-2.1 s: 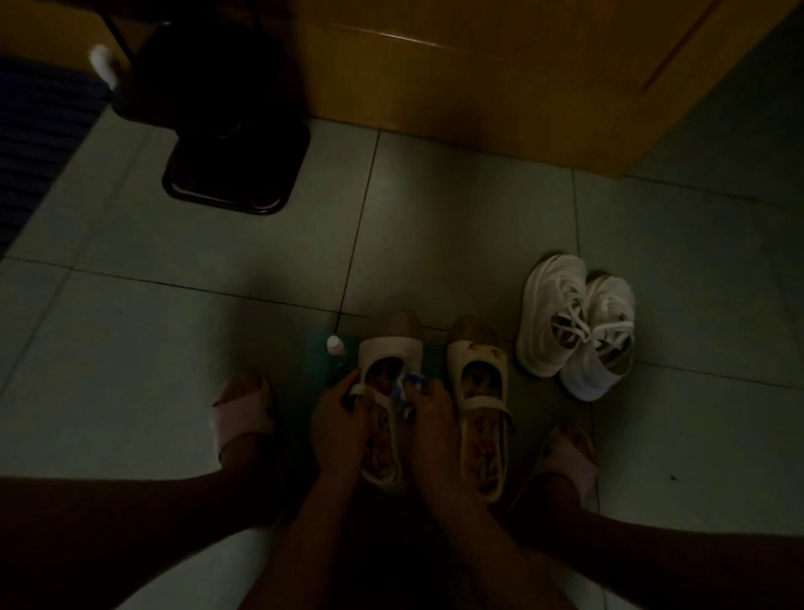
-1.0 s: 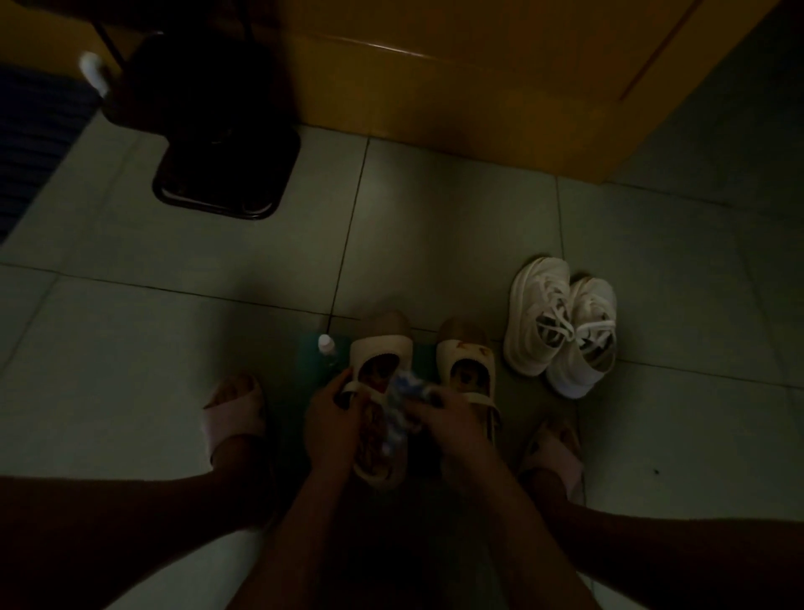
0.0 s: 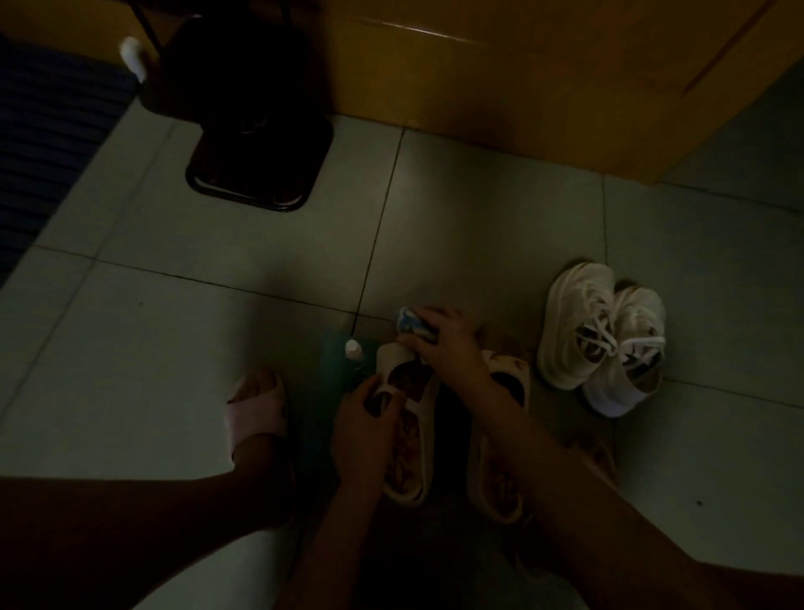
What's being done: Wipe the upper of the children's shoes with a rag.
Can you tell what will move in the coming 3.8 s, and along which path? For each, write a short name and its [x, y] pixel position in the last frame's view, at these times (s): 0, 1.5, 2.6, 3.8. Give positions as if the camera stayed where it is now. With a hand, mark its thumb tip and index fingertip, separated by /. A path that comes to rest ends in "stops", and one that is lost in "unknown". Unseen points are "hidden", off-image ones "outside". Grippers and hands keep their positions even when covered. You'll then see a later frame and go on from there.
blue and white striped rag: [415, 325] [413, 324] [404, 326] [435, 380]
left hand: [400, 387]/[379, 372] [390, 387]/[377, 375] [392, 388]/[372, 376] [385, 400]/[379, 389]
right hand: [401, 333]/[410, 306] [412, 328]/[409, 320] [405, 326]/[399, 317] [435, 380]/[439, 379]

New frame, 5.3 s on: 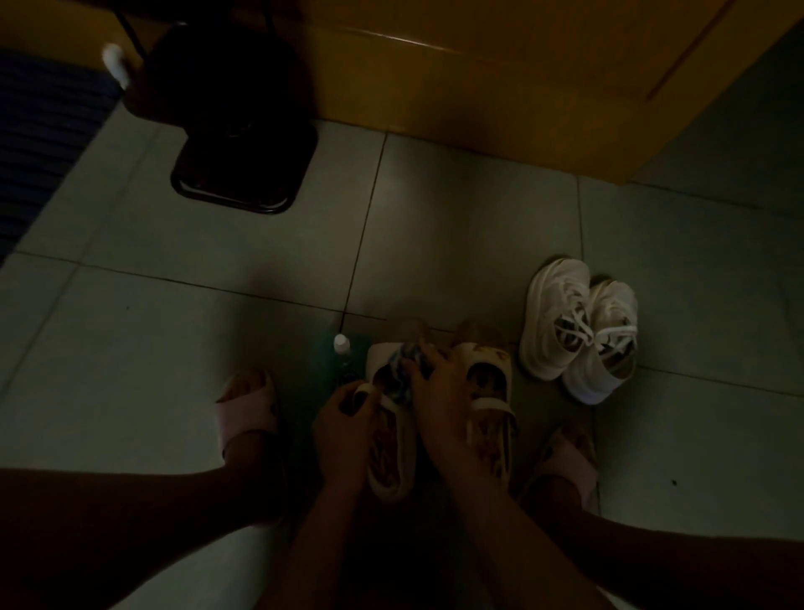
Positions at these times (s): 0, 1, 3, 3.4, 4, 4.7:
blue and white striped rag: [406, 366] [408, 414] [386, 362] [388, 378] [391, 399] [410, 355]
cream children's strap shoe: [391, 413] [393, 407] [421, 407] [423, 413] [411, 410] [411, 416]
left hand: [373, 388]/[364, 380] [370, 389]/[363, 379] [390, 366]/[384, 341] unknown
right hand: [409, 357]/[422, 339] [408, 403]/[404, 400] [395, 391]/[437, 344] [403, 396]/[443, 353] [417, 390]/[439, 358] [404, 393]/[439, 358]

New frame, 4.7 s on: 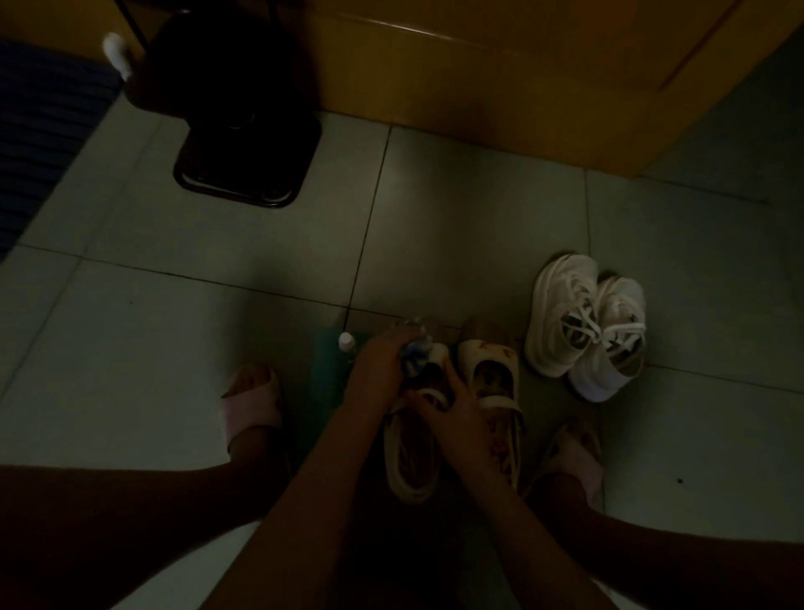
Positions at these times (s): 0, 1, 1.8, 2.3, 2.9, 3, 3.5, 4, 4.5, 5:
blue and white striped rag: [416, 352] [386, 474] [409, 387] [522, 316] [488, 322] [489, 322] [531, 381] [503, 342] [518, 338] [518, 382]
left hand: [403, 351]/[417, 330] [391, 479]/[395, 473] [403, 386]/[408, 378] [487, 304]/[500, 317] [474, 359]/[463, 360] [467, 357]/[458, 363] stops
right hand: [409, 390]/[444, 354] [411, 398]/[443, 364] [449, 395]/[446, 374] [514, 322]/[518, 300] [477, 328]/[485, 306] [479, 328]/[485, 311] [532, 377]/[528, 373] [499, 350]/[496, 326] [513, 340]/[512, 330] [516, 388]/[508, 386]

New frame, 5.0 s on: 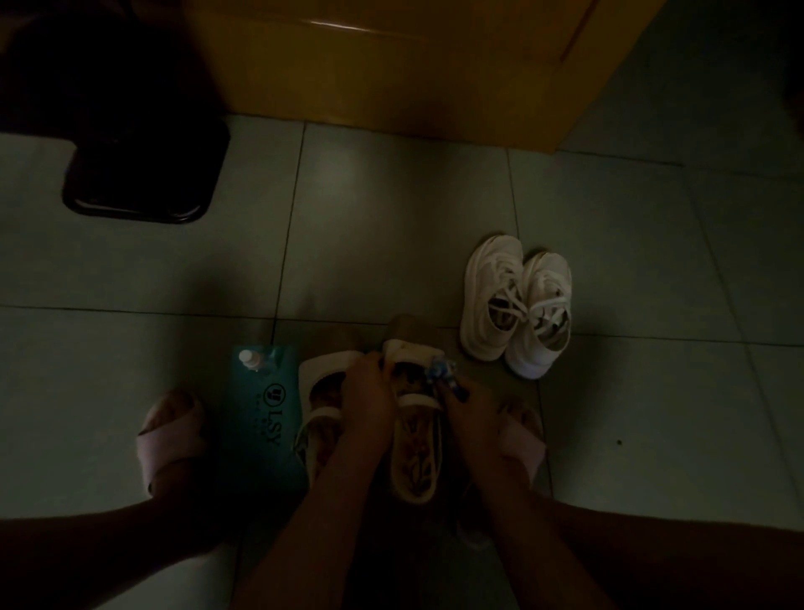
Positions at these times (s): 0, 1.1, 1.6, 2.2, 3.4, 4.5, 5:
blue and white striped rag: [443, 374] [464, 341] [403, 344] [391, 338] [400, 372] [416, 312] [357, 314]
left hand: [385, 356]/[385, 361] [394, 362]/[394, 369] [385, 376]/[387, 370] [386, 382]/[377, 373] [384, 383]/[366, 363] [376, 335]/[378, 333] [369, 312]/[364, 304]
right hand: [440, 380]/[435, 379] [464, 342]/[458, 347] [411, 348]/[415, 324] [395, 345]/[395, 325] [412, 383]/[395, 367] [421, 325]/[418, 331] [372, 407]/[433, 346]

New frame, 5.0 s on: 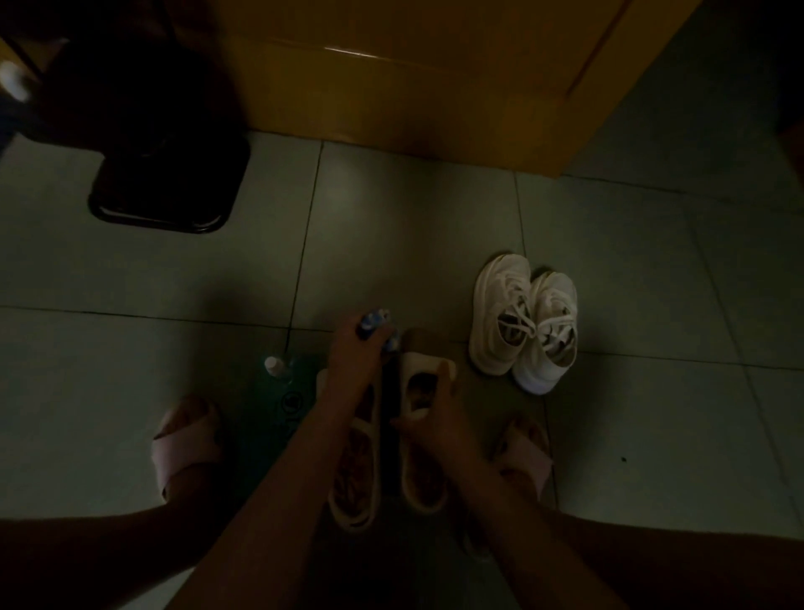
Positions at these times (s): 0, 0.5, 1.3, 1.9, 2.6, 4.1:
blue and white striped rag: [376, 326] [428, 333] [414, 383] [418, 437] [421, 482] [513, 432]
cream children's strap shoe: [426, 418] [438, 424] [440, 419] [442, 420] [439, 421] [435, 434]
left hand: [388, 324]/[383, 317] [430, 334]/[433, 319] [426, 398]/[434, 375] [434, 455]/[442, 422] [427, 522]/[448, 476] [436, 444]/[416, 422]
right hand: [387, 417]/[447, 359] [414, 406]/[453, 362] [429, 409]/[455, 369] [433, 415]/[455, 374] [430, 407]/[453, 371] [502, 419]/[504, 409]

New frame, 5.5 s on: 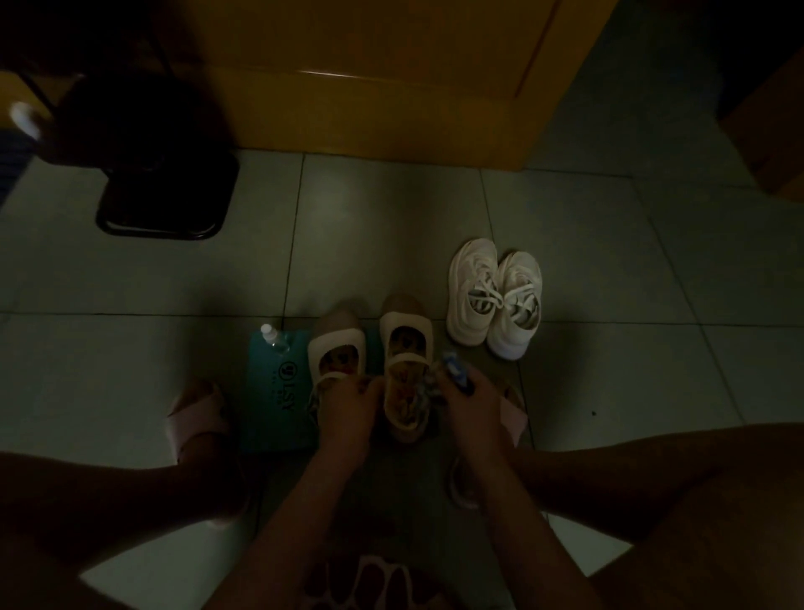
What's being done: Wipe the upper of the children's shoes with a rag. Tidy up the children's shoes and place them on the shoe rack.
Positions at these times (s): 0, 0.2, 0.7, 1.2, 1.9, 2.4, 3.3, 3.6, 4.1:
blue and white striped rag: [447, 375] [377, 350] [263, 380] [269, 390] [254, 406] stops
left hand: [378, 379]/[374, 375] [365, 335]/[379, 342] [277, 374]/[275, 382] [284, 391]/[267, 380] [333, 428]/[329, 423] [335, 424]/[321, 440] [331, 425]/[327, 441] [328, 423]/[315, 448] [340, 395]/[334, 388]
right hand: [440, 369]/[438, 363] [372, 359]/[384, 330] [397, 367]/[396, 347] [363, 393]/[362, 373] [334, 437]/[336, 411] [346, 445]/[340, 441] [351, 428]/[339, 424] [343, 438]/[338, 420] [372, 418]/[384, 395]

